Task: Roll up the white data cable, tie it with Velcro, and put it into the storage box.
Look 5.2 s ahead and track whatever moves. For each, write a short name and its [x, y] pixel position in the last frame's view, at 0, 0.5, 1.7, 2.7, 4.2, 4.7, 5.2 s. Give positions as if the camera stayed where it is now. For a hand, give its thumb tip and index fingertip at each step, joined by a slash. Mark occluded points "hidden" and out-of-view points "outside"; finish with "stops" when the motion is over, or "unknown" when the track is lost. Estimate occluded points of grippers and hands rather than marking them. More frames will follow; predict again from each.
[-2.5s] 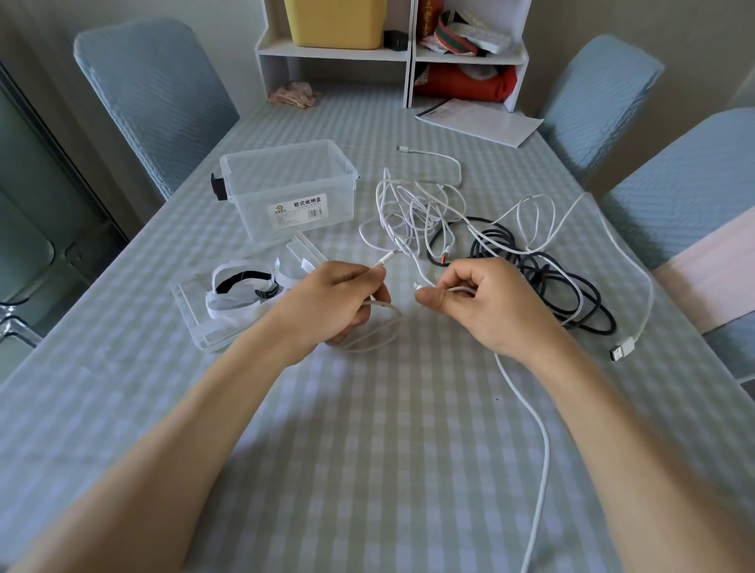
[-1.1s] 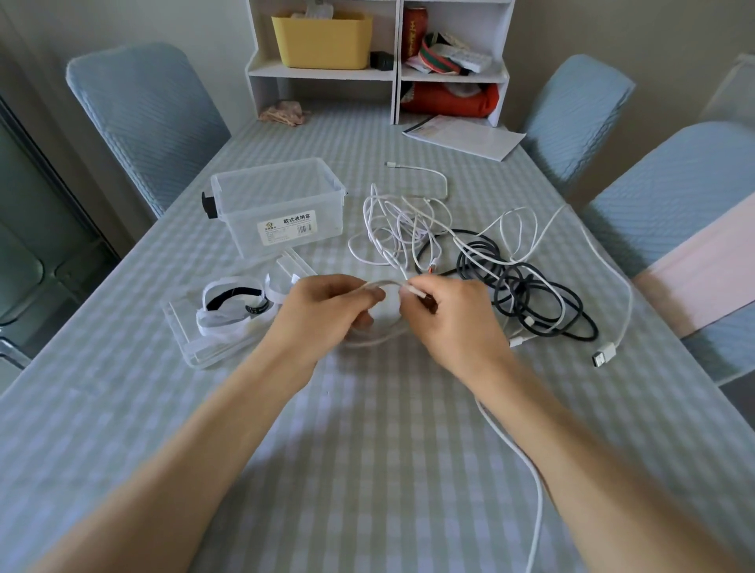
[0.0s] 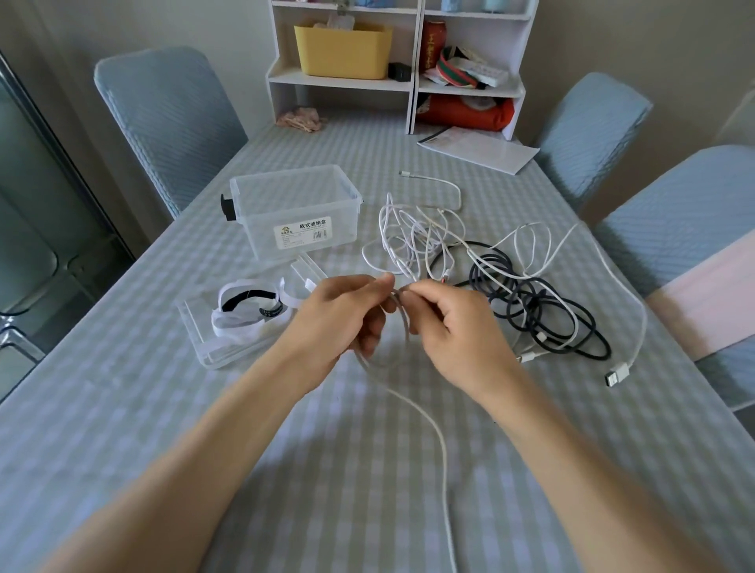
white data cable: [383, 317] [379, 317] [408, 318] [408, 308] [387, 349] [393, 321] [409, 317]
left hand: [392, 276]/[391, 313] [370, 264]/[383, 294] [404, 293]/[390, 309] [401, 273]/[405, 287] [394, 325]/[364, 330] [395, 302]/[370, 316] [405, 314]/[396, 325]
right hand: [404, 294]/[402, 318] [405, 303]/[398, 318] [413, 300]/[405, 306] [422, 306]/[417, 309] [412, 309]/[397, 273] [423, 305]/[419, 324] [424, 318]/[432, 334]

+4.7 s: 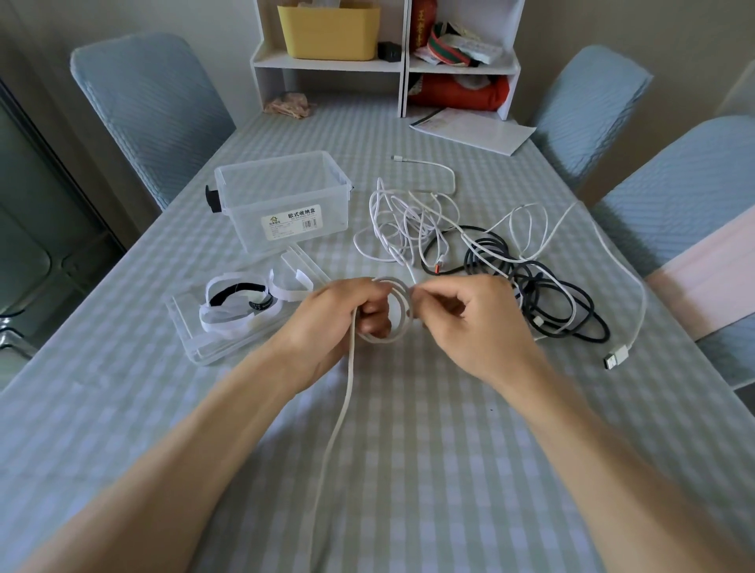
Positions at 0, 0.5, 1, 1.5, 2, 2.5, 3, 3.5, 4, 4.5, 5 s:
white data cable: [385, 311] [402, 307] [397, 309] [389, 314] [402, 312] [397, 316] [389, 293] [391, 303] [398, 316] [402, 312] [397, 316]
left hand: [386, 291]/[361, 307] [397, 304]/[388, 315] [372, 302]/[389, 301] [360, 300]/[366, 297] [370, 312]/[397, 303] [381, 303]/[385, 304] [378, 281]/[365, 326] [384, 291]/[373, 329] [393, 292]/[364, 330] [385, 301]/[363, 331] [396, 292]/[370, 321]
right hand: [415, 293]/[412, 313] [417, 306]/[426, 323] [408, 319]/[443, 331] [403, 310]/[438, 345] [408, 310]/[449, 332] [397, 308]/[432, 344] [400, 291]/[396, 345] [399, 307]/[441, 345] [395, 307]/[437, 330] [399, 298]/[442, 333] [407, 320]/[438, 344]

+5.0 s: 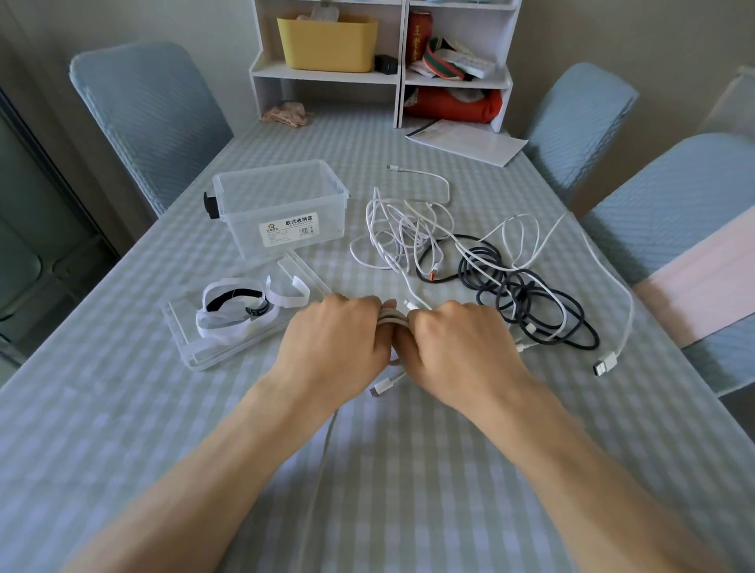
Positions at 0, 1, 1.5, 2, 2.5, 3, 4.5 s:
white data cable: [393, 323] [403, 329] [395, 303] [413, 292] [392, 313] [390, 336] [504, 255]
left hand: [392, 299]/[366, 327] [385, 324]/[377, 335] [398, 300]/[357, 281] [406, 289]/[349, 339] [378, 307]/[354, 337] [378, 330]/[354, 343] [418, 153]/[427, 151]
right hand: [402, 326]/[433, 350] [404, 320]/[430, 323] [410, 297]/[433, 338] [432, 292]/[441, 334] [401, 309]/[434, 346] [404, 336]/[406, 317] [517, 262]/[517, 286]

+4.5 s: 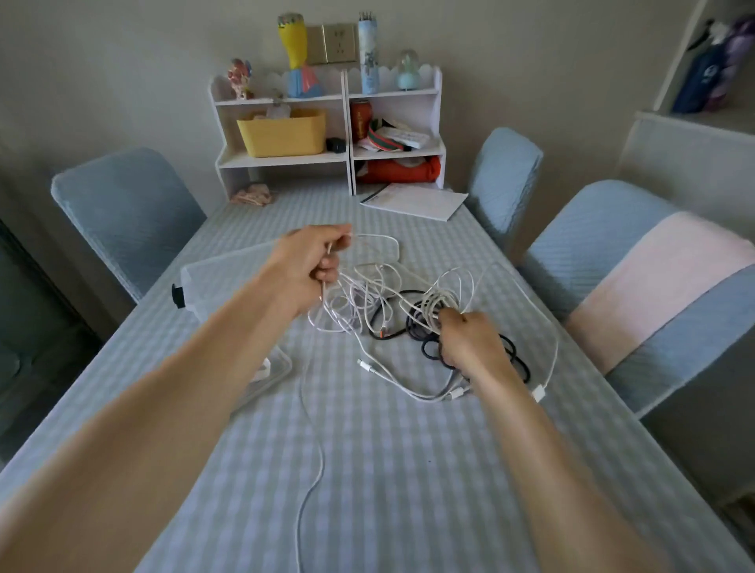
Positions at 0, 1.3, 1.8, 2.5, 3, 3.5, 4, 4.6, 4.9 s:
white data cable: [432, 311] [376, 342] [353, 361] [355, 369] [349, 377] [332, 376] [342, 373] [354, 370] [342, 379]
left hand: [347, 236]/[354, 234] [352, 354]/[343, 359] [338, 368]/[337, 378] [337, 379]/[332, 380] [342, 372]/[323, 402] [317, 370]/[296, 394] [323, 366]/[305, 396] [332, 378]/[329, 369] [323, 376]/[322, 367]
right hand: [447, 314]/[447, 337] [386, 336]/[390, 368] [352, 357]/[384, 381] [350, 363]/[351, 359] [350, 372]/[360, 369] [340, 373]/[359, 392] [353, 360]/[371, 384] [353, 349]/[375, 376] [357, 370]/[375, 398]

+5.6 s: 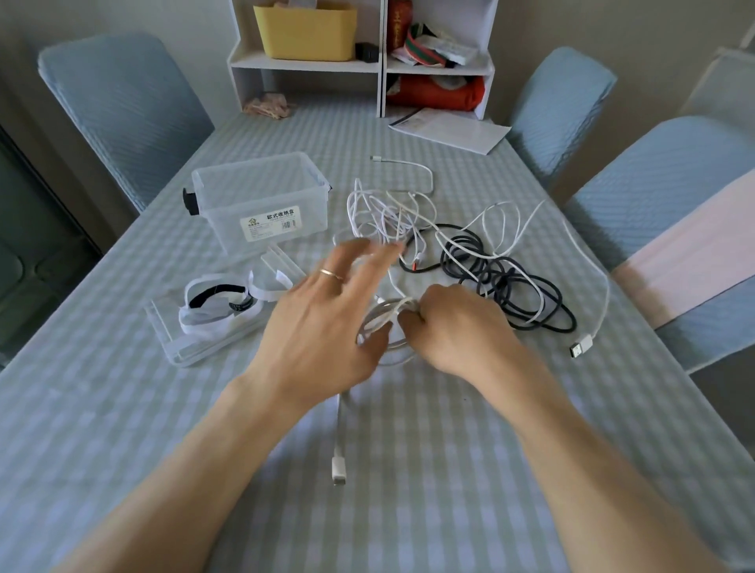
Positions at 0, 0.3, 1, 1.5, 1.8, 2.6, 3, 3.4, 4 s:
white data cable: [389, 319] [397, 319] [389, 312] [371, 318] [395, 311] [396, 316] [384, 313] [383, 314] [390, 314]
left hand: [382, 326]/[391, 253] [380, 294]/[392, 288] [394, 278]/[364, 320] [341, 303]/[348, 287] [372, 324]/[379, 299] [384, 297]/[383, 302] [371, 303]/[366, 297] [358, 306]/[330, 338] [391, 310]/[388, 308]
right hand: [402, 298]/[425, 316] [404, 305]/[436, 330] [400, 297]/[421, 327] [383, 333]/[415, 353] [411, 296]/[448, 313] [403, 299]/[426, 325] [398, 300]/[427, 324] [392, 319]/[399, 274] [396, 301]/[409, 320]

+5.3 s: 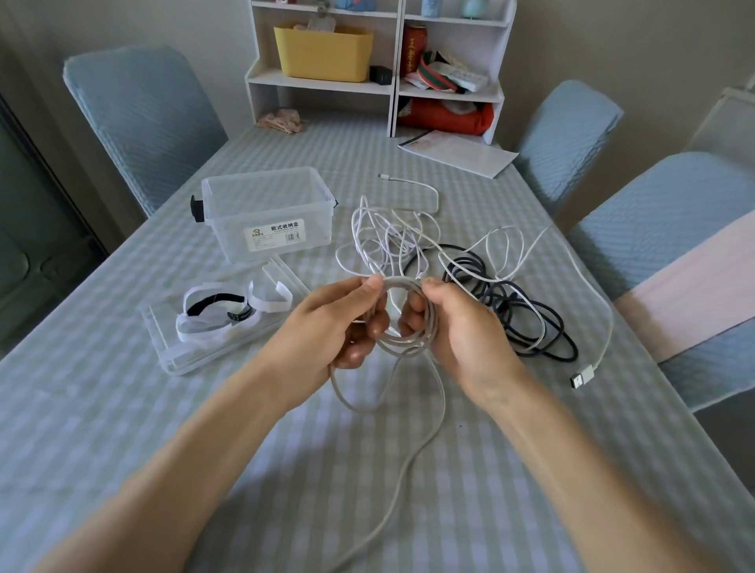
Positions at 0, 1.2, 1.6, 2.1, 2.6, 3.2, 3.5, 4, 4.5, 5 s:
white data cable: [402, 315] [371, 326] [375, 314] [385, 301] [405, 295] [422, 266] [410, 271] [366, 306] [382, 316] [370, 337]
left hand: [380, 281]/[383, 314] [368, 272]/[344, 315] [377, 265]/[355, 317] [369, 269]/[373, 308] [385, 293]/[382, 293] [379, 302]/[393, 326] [404, 275]/[432, 309] [364, 284]/[357, 317] [370, 261]/[369, 316] [377, 295]/[355, 329]
right hand: [416, 284]/[408, 310] [390, 299]/[376, 317] [405, 288]/[404, 310] [418, 277]/[422, 300] [435, 270]/[438, 301] [461, 262]/[460, 278] [443, 271]/[440, 287] [394, 304]/[376, 324] [412, 271]/[418, 325] [390, 309]/[380, 297]

